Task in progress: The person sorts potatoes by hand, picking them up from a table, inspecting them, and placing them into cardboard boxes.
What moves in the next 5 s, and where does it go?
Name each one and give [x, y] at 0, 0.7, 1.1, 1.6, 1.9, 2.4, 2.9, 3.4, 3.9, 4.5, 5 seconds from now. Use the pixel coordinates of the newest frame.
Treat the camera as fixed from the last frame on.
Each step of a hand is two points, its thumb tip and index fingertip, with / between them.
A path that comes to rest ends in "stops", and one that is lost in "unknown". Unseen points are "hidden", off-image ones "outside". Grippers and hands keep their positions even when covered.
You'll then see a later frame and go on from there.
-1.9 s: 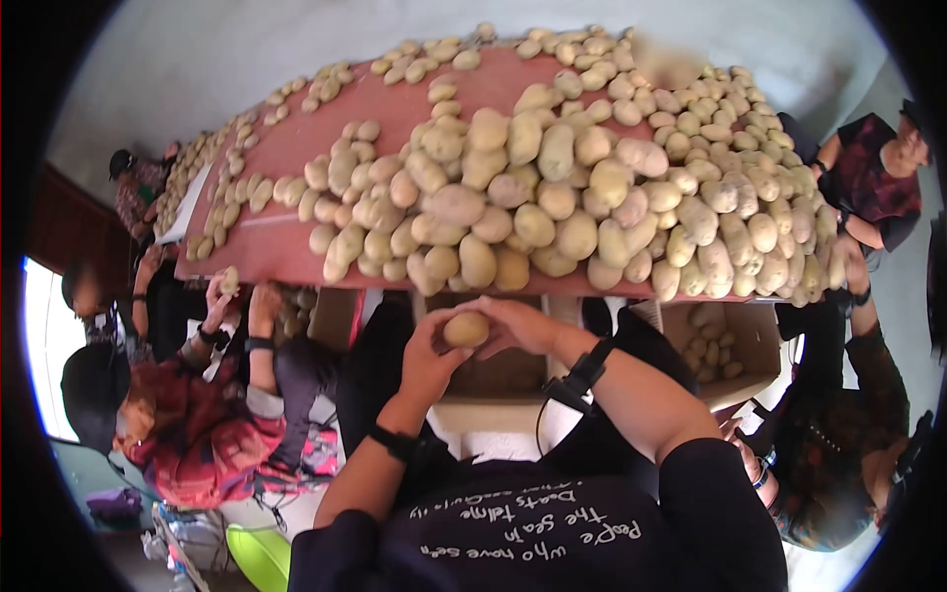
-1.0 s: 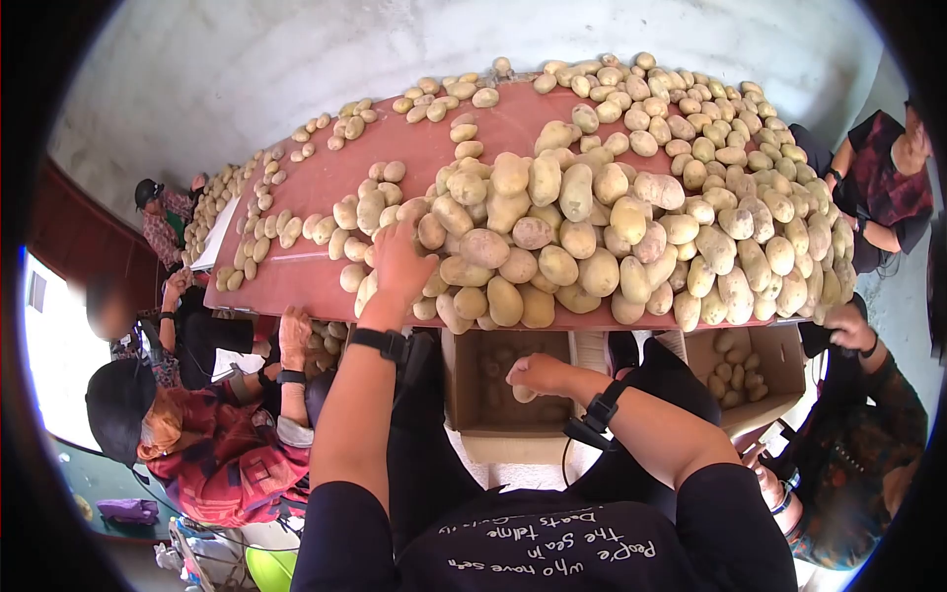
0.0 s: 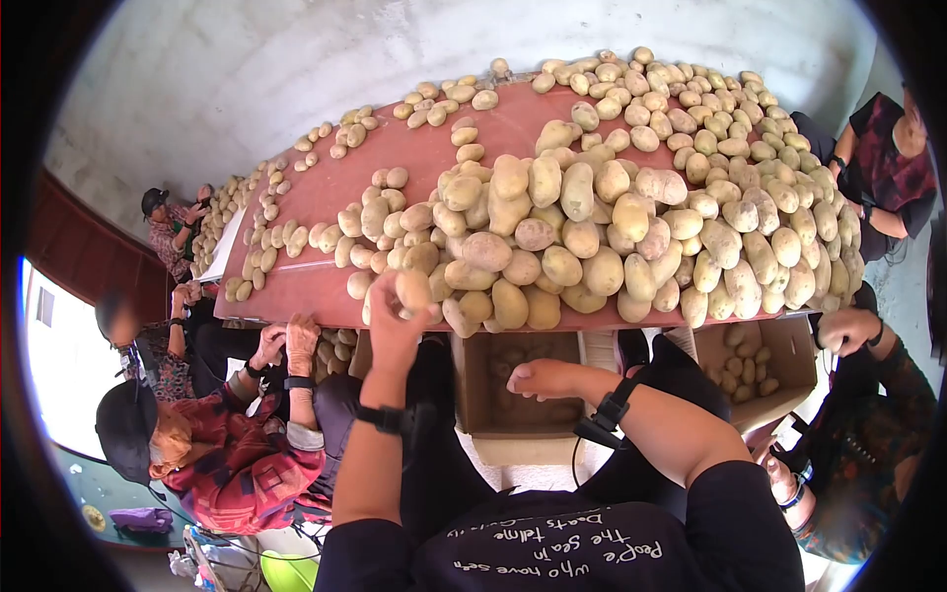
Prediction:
small tan potato: [413, 289] [516, 370] hidden hidden hidden hidden hidden hidden hidden hidden hidden
oblong pale potato: [450, 219] [450, 219] [450, 219] [447, 214] [434, 225] [395, 234] [454, 326] [503, 376] hidden hidden hidden
oval yellow potato: [463, 192] [463, 192] [463, 192] [463, 192] [463, 192] [463, 192] [463, 192] [463, 192] [463, 192] [448, 209] [458, 342]
left hand: [433, 307]/[403, 277] [499, 391]/[489, 349] [423, 257]/[411, 235] [464, 225]/[440, 200] [431, 227]/[425, 209] [381, 253]/[384, 217] [449, 353]/[439, 304] [482, 390]/[491, 366] [419, 234]/[411, 213] [434, 202]/[432, 196] [447, 356]/[449, 325]
right hand: [510, 386]/[511, 391] [516, 390]/[500, 369] [515, 380]/[514, 380] [514, 381]/[515, 380] [512, 384]/[514, 385] [512, 387]/[515, 388] [503, 366]/[486, 373] [515, 348]/[487, 358] [515, 382]/[512, 383] [513, 386]/[515, 389] [508, 381]/[505, 391]

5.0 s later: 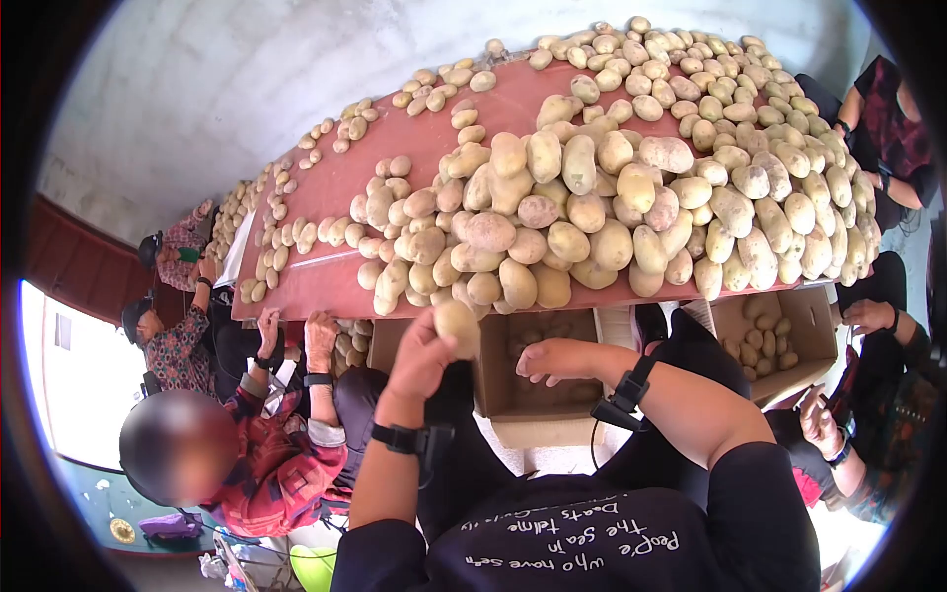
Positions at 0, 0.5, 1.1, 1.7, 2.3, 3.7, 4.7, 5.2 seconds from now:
oval yellow potato: [456, 327] [521, 359] [521, 362] [544, 369] hidden hidden hidden hidden
round dusty potato: [426, 246] [426, 246] [426, 246] [426, 246] [425, 242] [531, 356] hidden hidden
pinkish tan potato: [420, 203] [420, 203] [420, 203] [420, 203] [420, 203] [420, 203] [394, 199] [408, 285]
left hand: [455, 341]/[457, 309] [516, 381]/[509, 342] [518, 379]/[512, 352] [408, 296]/[397, 282] [432, 247]/[405, 240] [440, 337]/[424, 318] [424, 215]/[413, 187] [377, 286]/[420, 272]
right hand: [521, 363]/[519, 373] [527, 313]/[503, 355] [522, 330]/[508, 353] [532, 360]/[530, 360] [530, 364]/[529, 366] [531, 356]/[521, 343] [523, 371]/[519, 373] [520, 372]/[515, 371]

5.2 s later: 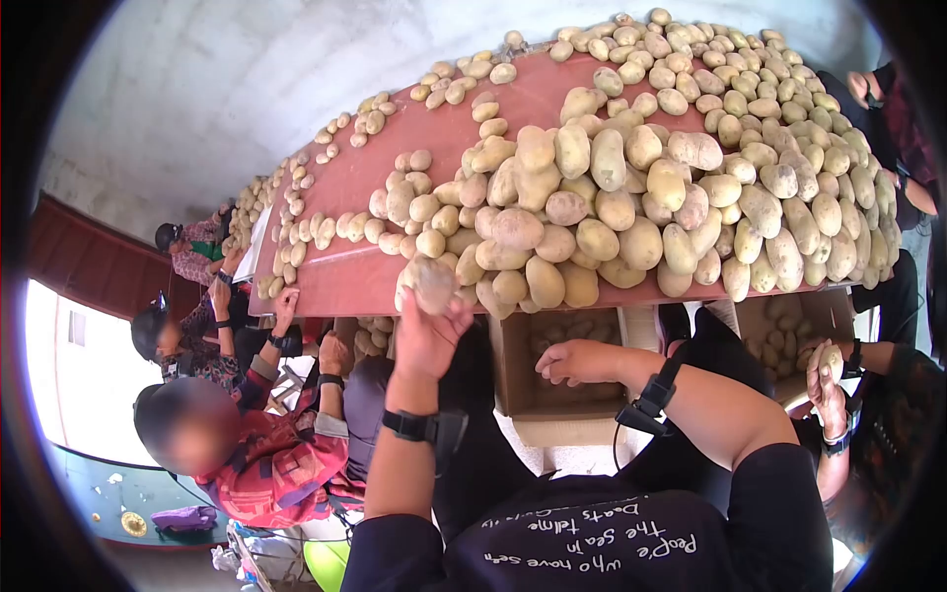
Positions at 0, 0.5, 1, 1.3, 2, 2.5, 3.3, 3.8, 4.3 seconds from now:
pinkish tan potato: [432, 284] [512, 348] [558, 375] [569, 384] hidden hidden hidden hidden hidden
long yellow potato: hidden hidden hidden hidden [408, 228] [478, 336] [553, 362] [558, 366] [572, 391]
left hand: [399, 284]/[444, 271] [501, 353]/[514, 338] [458, 314]/[452, 300] [431, 252]/[410, 236] [429, 232]/[396, 218] [434, 332]/[492, 317] [512, 349]/[487, 308] [475, 286]/[455, 253] [472, 274]/[458, 246]
right hand: [545, 373]/[539, 372] [542, 344]/[533, 363] [547, 369]/[543, 373] [552, 370]/[554, 376] [550, 376]/[552, 378] [540, 355]/[532, 370] [543, 374]/[539, 363] [556, 386]/[554, 369] [553, 382]/[556, 379]

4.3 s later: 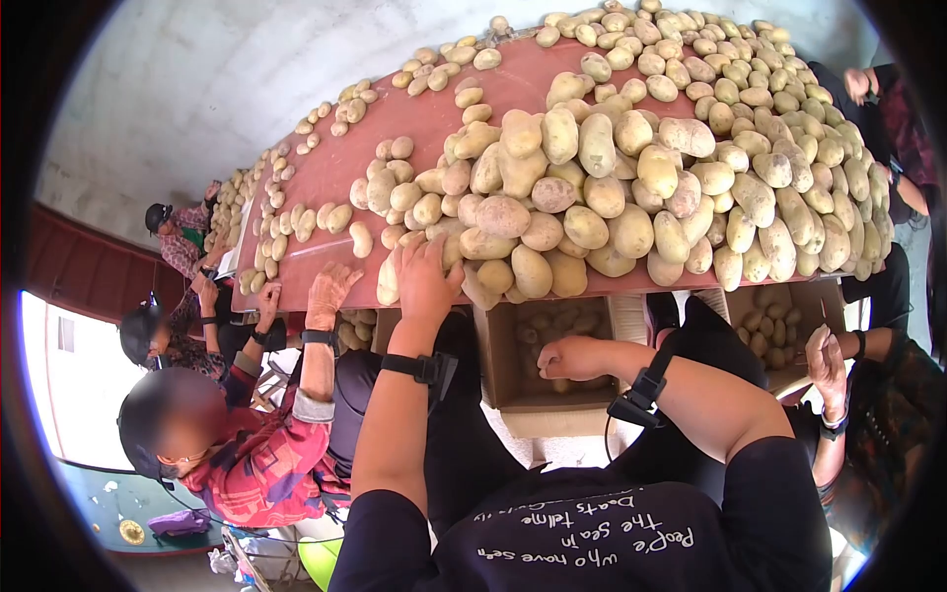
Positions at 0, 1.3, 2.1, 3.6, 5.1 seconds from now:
oblong yellow potato: [450, 252] [528, 353] [533, 370] hidden hidden
oval golden potato: [531, 271] [531, 271] [531, 271] [535, 308] [536, 309]
left hand: [456, 265]/[441, 235] [518, 369]/[515, 338] [492, 312]/[466, 291] [539, 320]/[512, 293] [530, 294]/[518, 266]
right hand: [542, 375]/[544, 371] [535, 317]/[511, 351] [529, 352]/[517, 356] [550, 296]/[530, 307] [543, 303]/[531, 307]

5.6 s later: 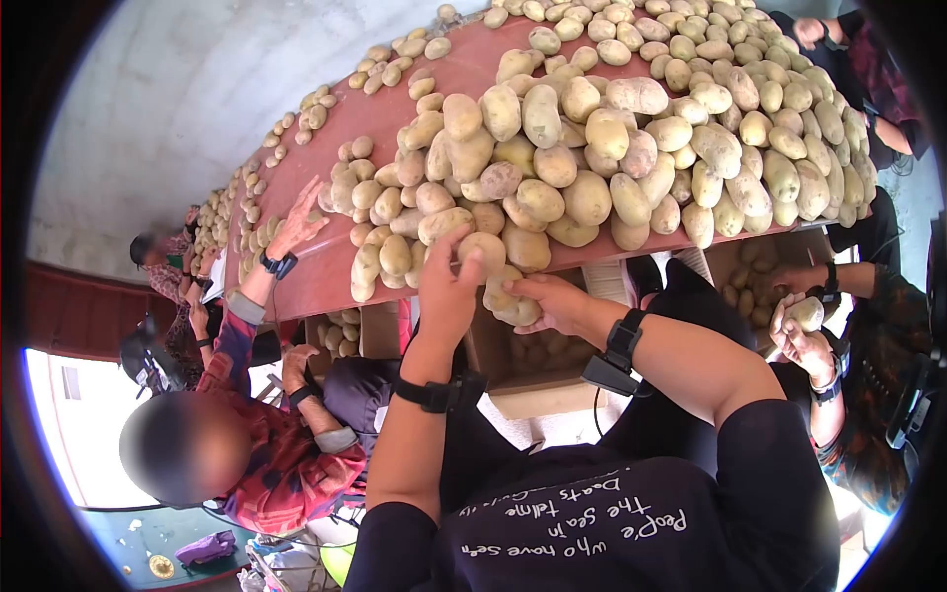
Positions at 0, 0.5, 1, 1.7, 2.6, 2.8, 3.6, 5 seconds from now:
oval golden potato: [502, 287] [501, 295] [499, 305] [466, 336] [497, 340] [519, 351] hidden hidden
round tan potato: [481, 253] [481, 358] hidden hidden hidden hidden hidden hidden
oblong beige potato: [445, 226] [445, 226] [445, 226] [445, 226] [445, 226] [445, 226] [447, 225] [522, 314]
left hand: [479, 249]/[470, 230] [470, 343]/[478, 345] [475, 327]/[475, 315] [443, 331]/[467, 305] [490, 329]/[500, 320] [525, 351]/[522, 330] [472, 234]/[402, 204] [426, 283]/[410, 260]
right hand: [506, 284]/[500, 288] [507, 289]/[497, 294] [502, 302]/[494, 297] [503, 292]/[493, 310] [509, 303]/[505, 312] [512, 305]/[510, 314] [513, 330]/[512, 334] [523, 323]/[522, 303]

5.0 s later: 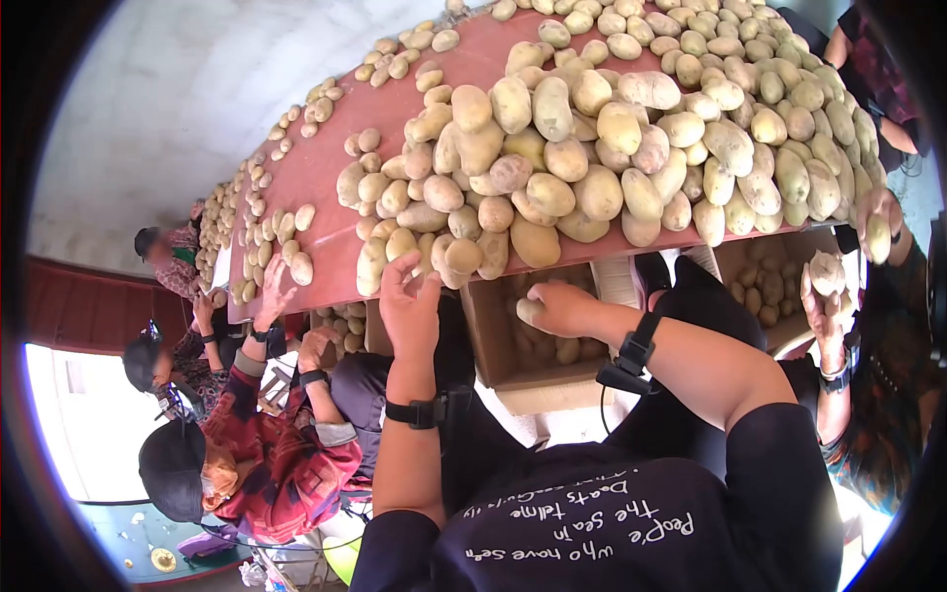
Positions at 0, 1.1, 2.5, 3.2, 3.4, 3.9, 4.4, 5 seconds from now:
small round potato: [463, 256] [505, 321] hidden hidden hidden hidden hidden hidden
pink blemished potato: [511, 172] [511, 172] hidden [508, 181] [490, 211] [537, 314] hidden hidden
scuffed yellow potato: [549, 194] [549, 194] [549, 194] [549, 194] [549, 194] [549, 194] [549, 196] [524, 226]
left hand: [433, 277]/[418, 254] [510, 327]/[501, 314] [564, 223]/[563, 171] [512, 201]/[503, 171] [496, 224]/[474, 197] [494, 278]/[480, 263] [557, 224]/[528, 175] [541, 236]/[500, 212]
right hand: [532, 319]/[531, 298] [510, 291]/[501, 313] [534, 353]/[540, 349] [529, 276]/[518, 297] [538, 260]/[521, 287] [522, 302]/[518, 305] [521, 300]/[520, 304] [531, 269]/[522, 289]

